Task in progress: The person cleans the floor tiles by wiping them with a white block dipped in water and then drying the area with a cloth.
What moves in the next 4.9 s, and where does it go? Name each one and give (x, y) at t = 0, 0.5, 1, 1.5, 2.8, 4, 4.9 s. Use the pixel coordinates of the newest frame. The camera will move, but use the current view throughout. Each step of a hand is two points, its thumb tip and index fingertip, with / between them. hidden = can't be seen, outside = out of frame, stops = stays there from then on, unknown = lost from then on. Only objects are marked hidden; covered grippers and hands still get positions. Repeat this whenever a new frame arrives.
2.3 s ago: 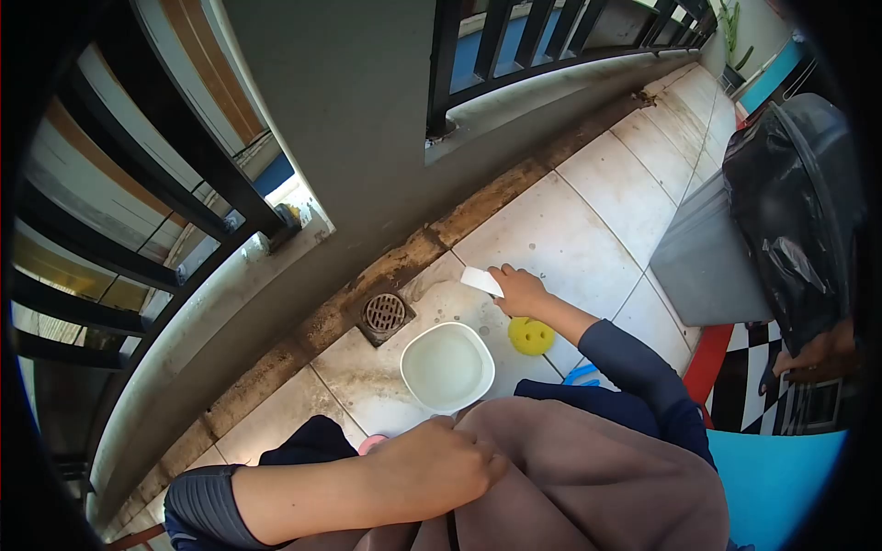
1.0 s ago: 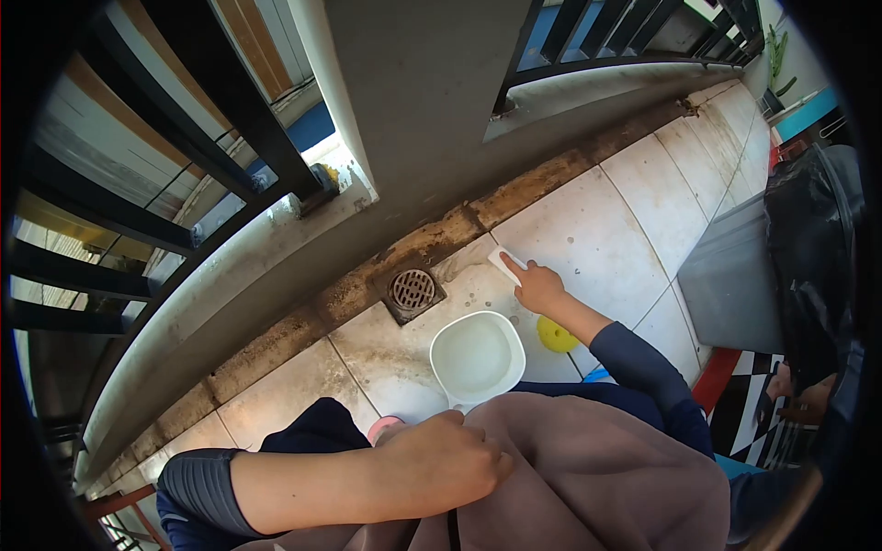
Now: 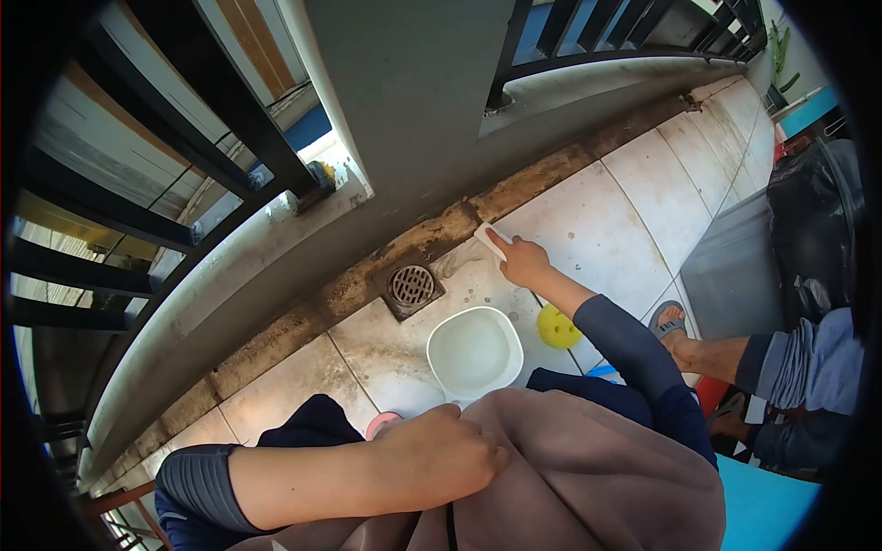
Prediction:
white sponge block: (492, 241) (469, 278) (472, 254) (470, 245) (460, 282) (450, 266) (509, 250)
left hand: (463, 469)/(469, 461) (466, 472)/(476, 461) (465, 472)/(478, 460) (442, 509)/(483, 495) (449, 483)/(454, 474) (458, 474)/(470, 465) (539, 371)/(545, 364)
right hand: (503, 265)/(487, 229) (492, 298)/(463, 269) (496, 271)/(468, 243) (486, 267)/(461, 236) (492, 287)/(449, 281) (476, 281)/(441, 258) (545, 272)/(524, 224)

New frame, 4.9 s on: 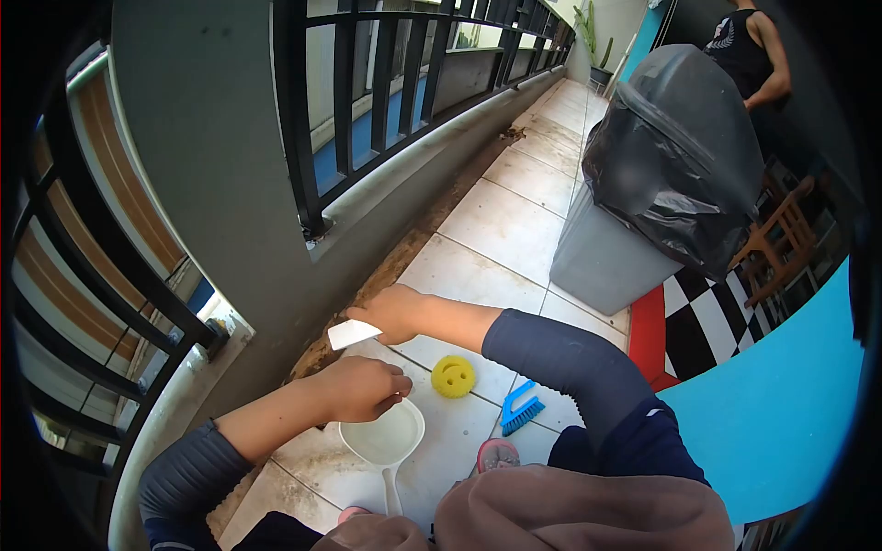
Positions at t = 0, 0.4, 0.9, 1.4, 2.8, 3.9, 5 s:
white sponge block: (353, 333) (383, 345) (448, 538) outside (334, 395) (386, 443) (330, 375)
white plastic water dipper: (382, 431) (382, 431) (382, 431) hidden (380, 422) (382, 448) (363, 451)
left hand: (394, 402)/(399, 396) (455, 432)/(457, 431) outside outside (376, 482)/(377, 449) (351, 476)/(363, 463) (376, 460)/(377, 454)
right hand: (386, 337)/(356, 311) (420, 353)/(396, 323) (495, 543)/(485, 509) outside/(464, 546) (364, 415)/(357, 367) (416, 443)/(409, 434) (346, 384)/(329, 362)

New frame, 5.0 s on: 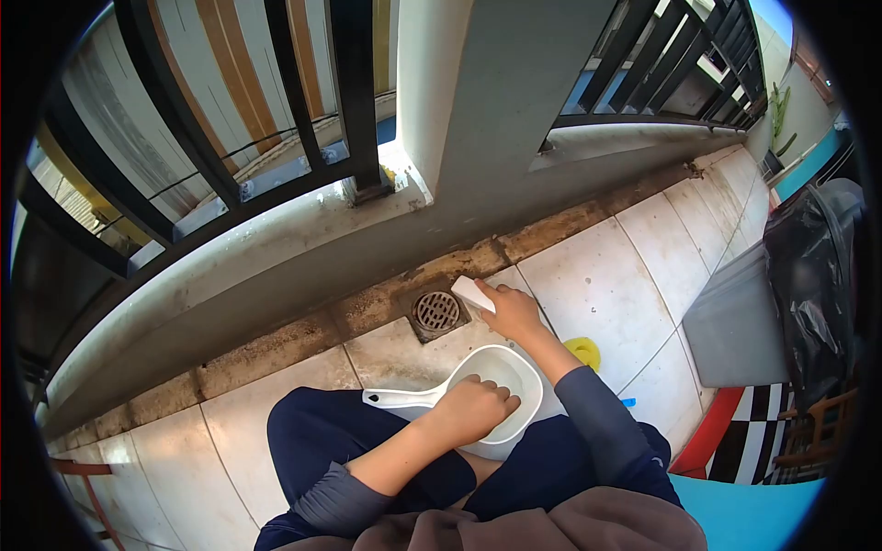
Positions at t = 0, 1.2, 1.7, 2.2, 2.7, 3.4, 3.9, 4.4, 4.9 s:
white sponge block: (473, 293) (502, 291) (489, 309) (494, 301) (505, 291) (508, 247) (502, 295) (501, 299) (485, 301)
white plastic water dipper: (492, 397) (485, 394) (470, 407) (468, 404) (468, 405) (484, 392) stops
left hand: (495, 413)/(500, 407) (419, 386)/(426, 384) (409, 380)/(411, 379) (421, 389)/(418, 377) (402, 396)/(419, 377) (432, 386)/(433, 377) (450, 382)/(449, 360) (445, 365)/(442, 365) (447, 366)/(445, 362)
right hand: (485, 312)/(480, 279) (510, 316)/(509, 281) (502, 333)/(498, 298) (505, 325)/(504, 292) (527, 288)/(523, 281) (529, 254)/(526, 244) (518, 313)/(515, 291) (506, 321)/(517, 290) (493, 325)/(488, 286)

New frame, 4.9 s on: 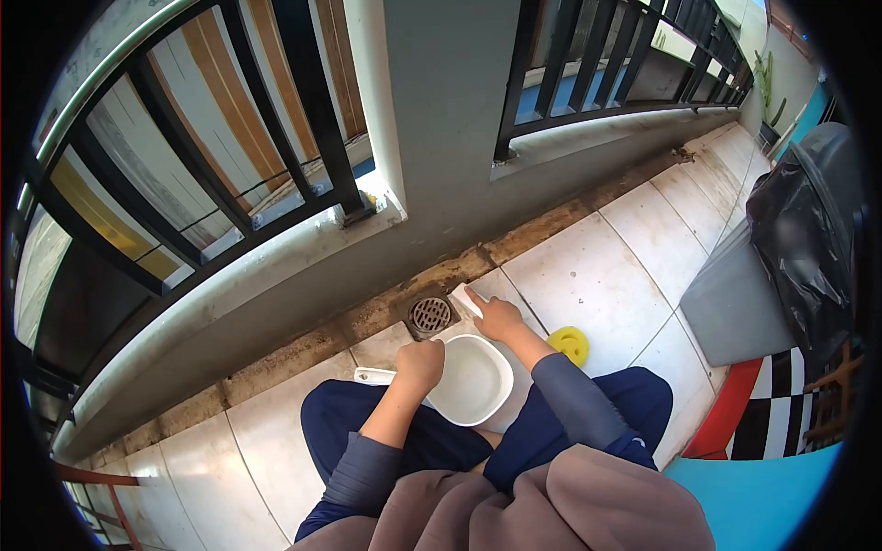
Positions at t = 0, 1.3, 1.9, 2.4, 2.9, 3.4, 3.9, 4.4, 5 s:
white sponge block: (469, 300) (466, 300) (463, 295) (462, 287) (457, 287) (460, 305) (461, 297) (475, 289) (483, 287)
right hand: (478, 321)/(470, 287) (484, 317)/(462, 291) (482, 312)/(459, 287) (477, 304)/(457, 279) (476, 302)/(454, 279) (480, 318)/(458, 292) (479, 311)/(458, 289) (488, 308)/(473, 280) (493, 308)/(477, 282)

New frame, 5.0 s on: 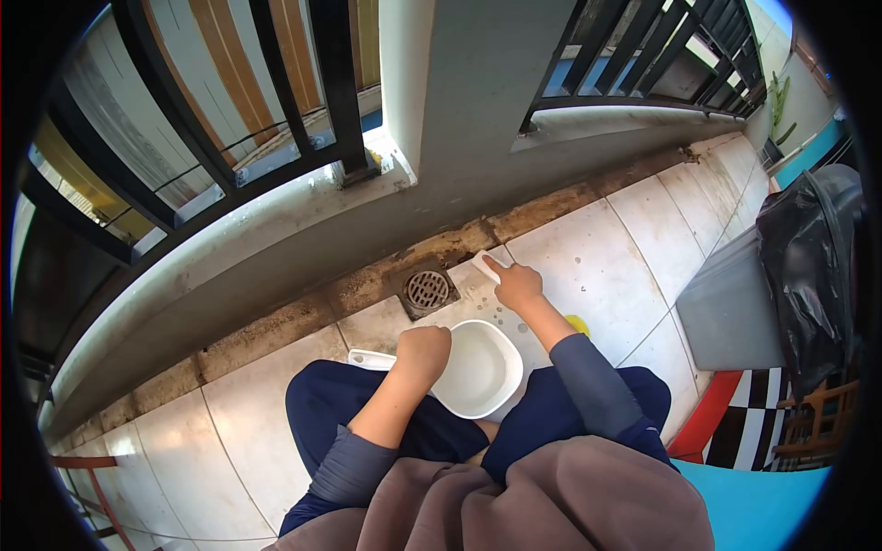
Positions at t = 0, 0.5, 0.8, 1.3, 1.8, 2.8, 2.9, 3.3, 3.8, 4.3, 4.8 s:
white sponge block: (488, 266) (467, 281) (466, 278) (495, 256) (490, 258) (509, 248) (511, 254) (519, 254) (522, 267) (530, 275) (538, 288)
white plastic water dipper: (474, 369) (474, 370) (474, 368) (475, 368) (475, 368) (478, 368) (480, 366) (481, 366) (480, 366) (481, 365) (492, 362)
left hand: (436, 345)/(436, 345) (436, 343)/(436, 344) (435, 343)/(435, 343) (434, 345)/(435, 344) (436, 343)/(436, 343) (443, 337)/(441, 339) (445, 338)/(442, 340) (444, 337)/(442, 338) (443, 336)/(442, 337) (448, 334)/(446, 334) (460, 334)/(454, 335)
right hand: (497, 290)/(482, 259) (492, 297)/(465, 274) (490, 292)/(467, 266) (505, 279)/(496, 245) (499, 280)/(488, 246) (521, 270)/(509, 238) (521, 276)/(510, 244) (529, 274)/(516, 244) (535, 287)/(520, 255) (541, 299)/(529, 265) (547, 311)/(536, 276)

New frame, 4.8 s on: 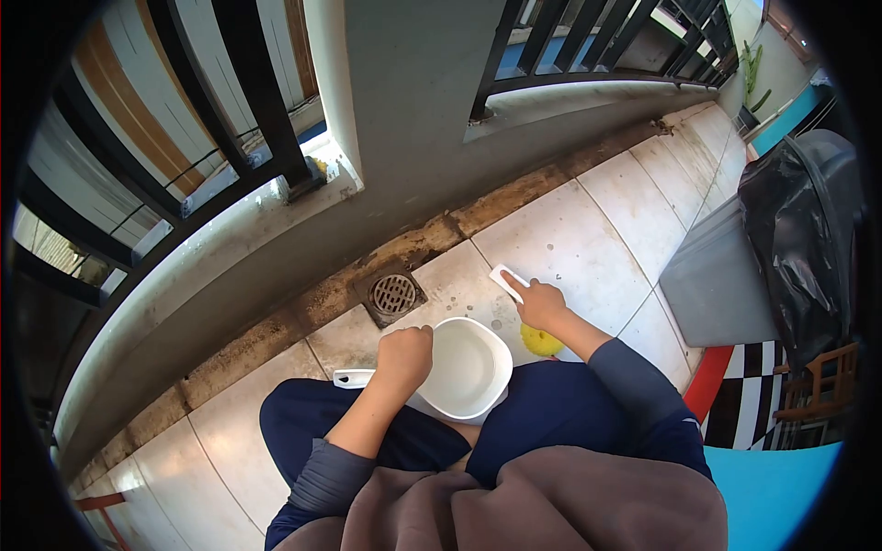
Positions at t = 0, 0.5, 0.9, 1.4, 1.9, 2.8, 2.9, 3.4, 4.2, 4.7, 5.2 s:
white sponge block: (509, 282) (491, 291) (465, 289) (481, 262) (457, 270) (451, 256) (441, 265) (436, 265) (440, 279) (438, 287) (439, 289)
right hand: (520, 306)/(505, 270) (511, 313)/(485, 281) (491, 305)/(461, 280) (499, 283)/(478, 251) (473, 295)/(450, 263) (475, 275)/(444, 251) (468, 279)/(435, 258) (461, 280)/(427, 258) (470, 289)/(431, 270) (468, 292)/(432, 277) (470, 297)/(432, 284)

